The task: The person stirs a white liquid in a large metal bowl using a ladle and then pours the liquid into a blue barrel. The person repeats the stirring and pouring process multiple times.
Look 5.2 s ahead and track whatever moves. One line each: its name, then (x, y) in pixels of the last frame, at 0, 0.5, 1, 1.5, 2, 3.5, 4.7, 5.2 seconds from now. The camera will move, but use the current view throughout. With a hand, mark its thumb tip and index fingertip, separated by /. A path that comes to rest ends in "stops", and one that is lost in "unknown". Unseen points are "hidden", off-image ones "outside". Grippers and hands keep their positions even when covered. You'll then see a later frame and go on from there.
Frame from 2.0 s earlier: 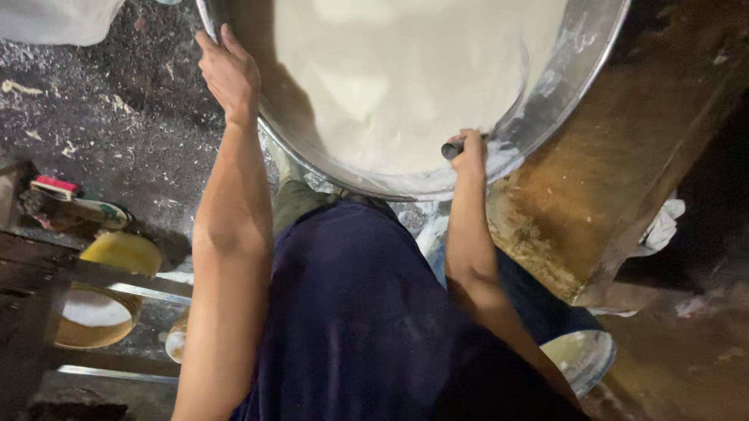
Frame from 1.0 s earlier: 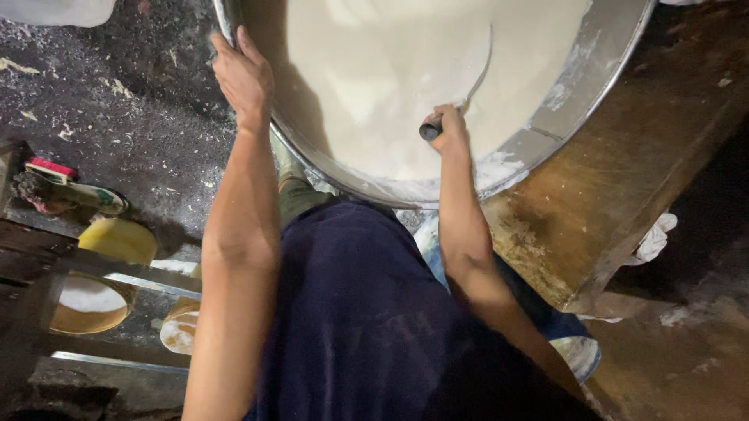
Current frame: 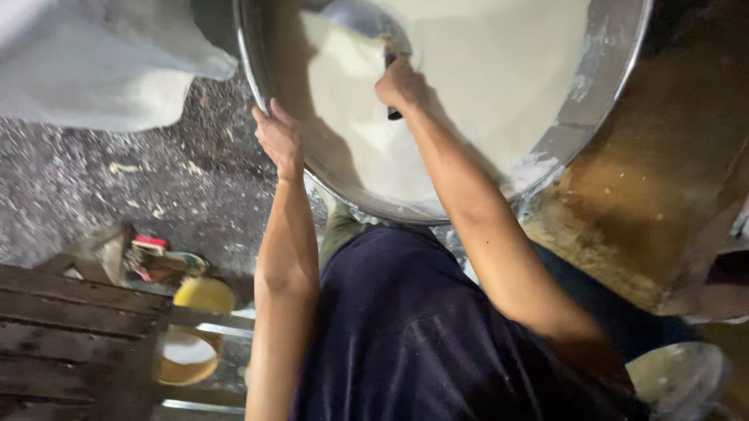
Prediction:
large metal ladle with dark handle: (374, 23) (361, 79) (418, 129) (475, 152) (543, 167) (714, 123) (706, 410) outside
left hand: (273, 99)/(265, 109) (278, 90)/(267, 100) (286, 84)/(272, 86) (285, 83)/(271, 85) (281, 77)/(266, 82) (324, 244)/(311, 243) (359, 281)/(345, 292) (453, 292)/(445, 279)
right hand: (390, 79)/(399, 69) (384, 125)/(390, 114) (437, 169)/(441, 162) (496, 190)/(499, 183) (587, 207)/(587, 201) (593, 192)/(588, 190) (639, 377)/(635, 379) outside

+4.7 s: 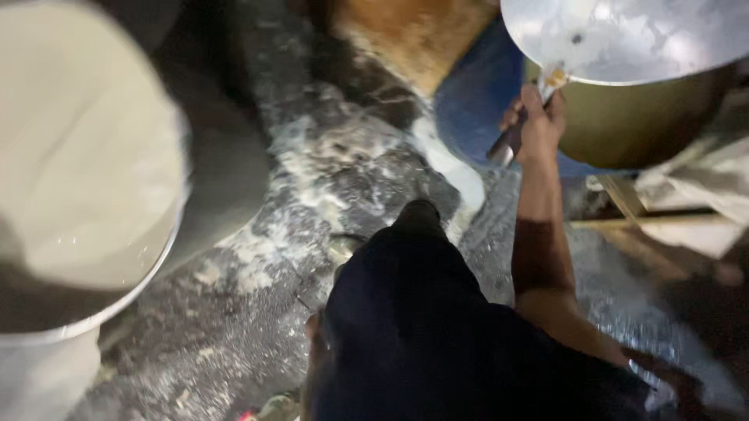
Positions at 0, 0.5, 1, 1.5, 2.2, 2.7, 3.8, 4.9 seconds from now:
large metal ladle with dark handle: (609, 29) (733, 134) (648, 104) (596, 26) (202, 40) (111, 92) outside (578, 120)
left hand: (324, 289)/(330, 304) (380, 214)/(368, 212) (415, 219)/(397, 218) (334, 214)/(330, 220) (174, 276)/(173, 284) (191, 263)/(181, 275) (166, 271)/(170, 270) (308, 189)/(300, 187)
right hand: (530, 90)/(534, 93) (666, 156)/(669, 161) (630, 164)/(634, 165) (611, 102)/(616, 100) (288, 90)/(292, 90) (182, 114)/(185, 114) outside (546, 158)/(545, 163)

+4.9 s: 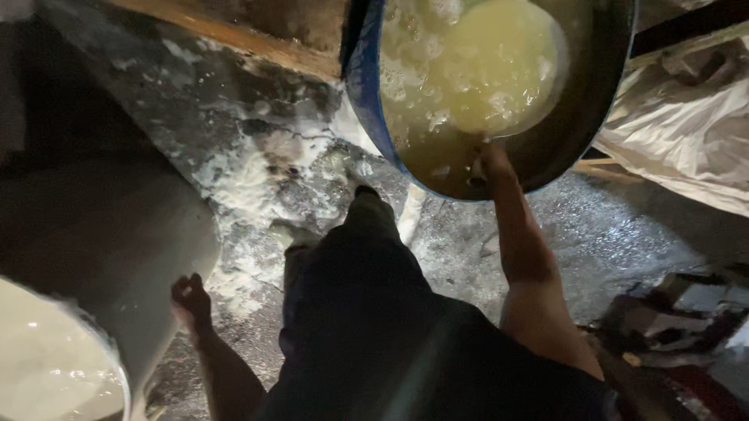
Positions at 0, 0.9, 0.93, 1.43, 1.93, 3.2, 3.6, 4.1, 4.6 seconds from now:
large metal ladle with dark handle: (501, 76) (284, 85) (254, 92) outside outside (356, 9) (580, 75) (454, 114) (432, 113)
left hand: (195, 272)/(185, 271) (155, 361)/(169, 354) (146, 372)/(154, 366) (109, 418)/outside (103, 404)/outside outside/(101, 410) (239, 323)/(241, 332) (207, 294)/(190, 299) (197, 312)/(194, 321)
right hand: (473, 133)/(473, 140) (370, 180)/(381, 182) (346, 182)/(359, 183) (77, 234)/(83, 235) outside/(5, 272) (333, 88)/(329, 91) (519, 114)/(518, 121) (443, 170)/(445, 177) (447, 201)/(445, 204)

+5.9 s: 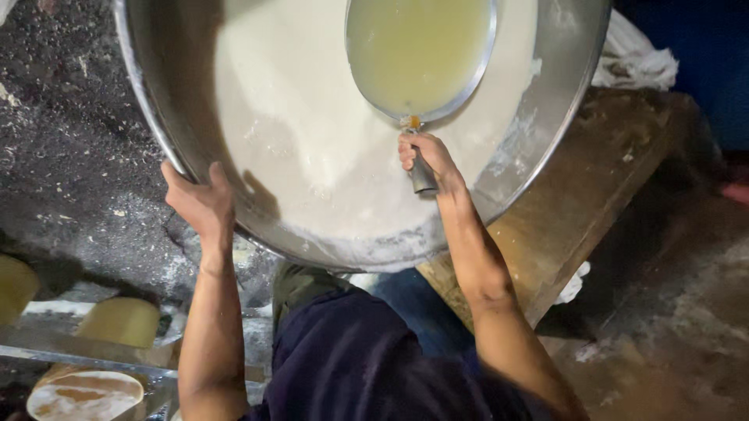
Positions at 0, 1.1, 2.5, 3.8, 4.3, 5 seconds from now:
large metal ladle with dark handle: (419, 53) (510, 148) (385, 28) (321, 120) (351, 176) (400, 215)
left hand: (213, 166)/(185, 156) (198, 134)/(173, 122) (201, 117)/(186, 119) (188, 103)/(166, 97) (186, 100)/(159, 94) (185, 97)/(160, 88)
right hand: (406, 136)/(407, 143) (487, 194)/(487, 195) (353, 103)/(374, 102) (330, 184)/(346, 175) (365, 223)/(371, 213) (419, 261)/(422, 250)

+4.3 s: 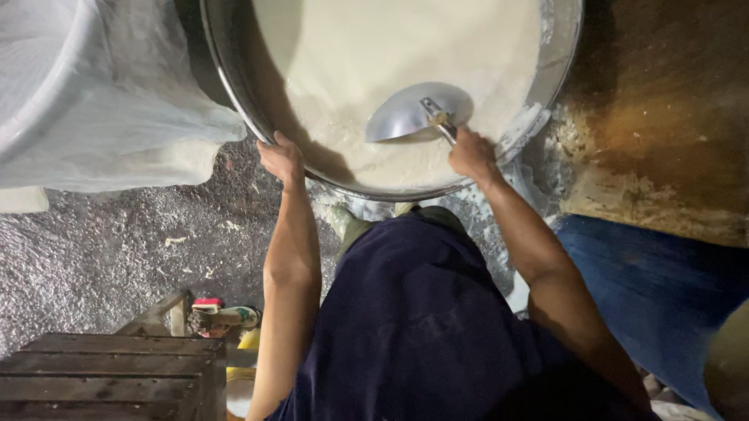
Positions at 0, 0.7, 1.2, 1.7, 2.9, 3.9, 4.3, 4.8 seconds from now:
large metal ladle with dark handle: (421, 113) (491, 120) (521, 66) (526, 35) (495, 96) (425, 55) (382, 46) (340, 59)
right hand: (460, 148)/(462, 138) (543, 153)/(541, 141) (585, 126)/(598, 107) (501, 76)/(527, 71) (459, 130)/(461, 133) (413, 111)/(418, 116) (387, 103)/(395, 104) (365, 107)/(374, 98)

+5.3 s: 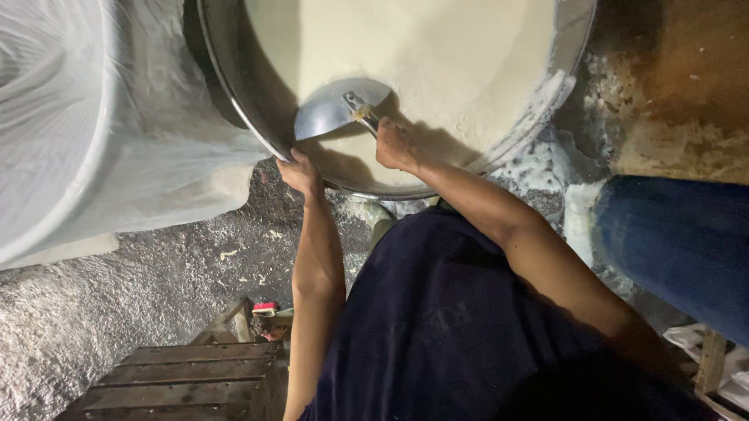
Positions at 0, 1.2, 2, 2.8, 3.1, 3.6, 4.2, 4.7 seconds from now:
large metal ladle with dark handle: (342, 106) (473, 129) (591, 101) (612, 17) (577, 5) (565, 18) (552, 43) (524, 45)
left hand: (293, 150)/(280, 156) (290, 144)/(277, 154) (295, 141)/(286, 148) (298, 143)/(296, 158) (294, 150)/(296, 163) (299, 157)/(304, 170) stops
right hand: (385, 142)/(387, 131) (525, 156)/(523, 143) (709, 143)/(701, 124) (655, 116)/(678, 103) (549, 82)/(568, 66) (529, 89)/(540, 87) (517, 106)/(522, 109) (496, 105)/(501, 107)

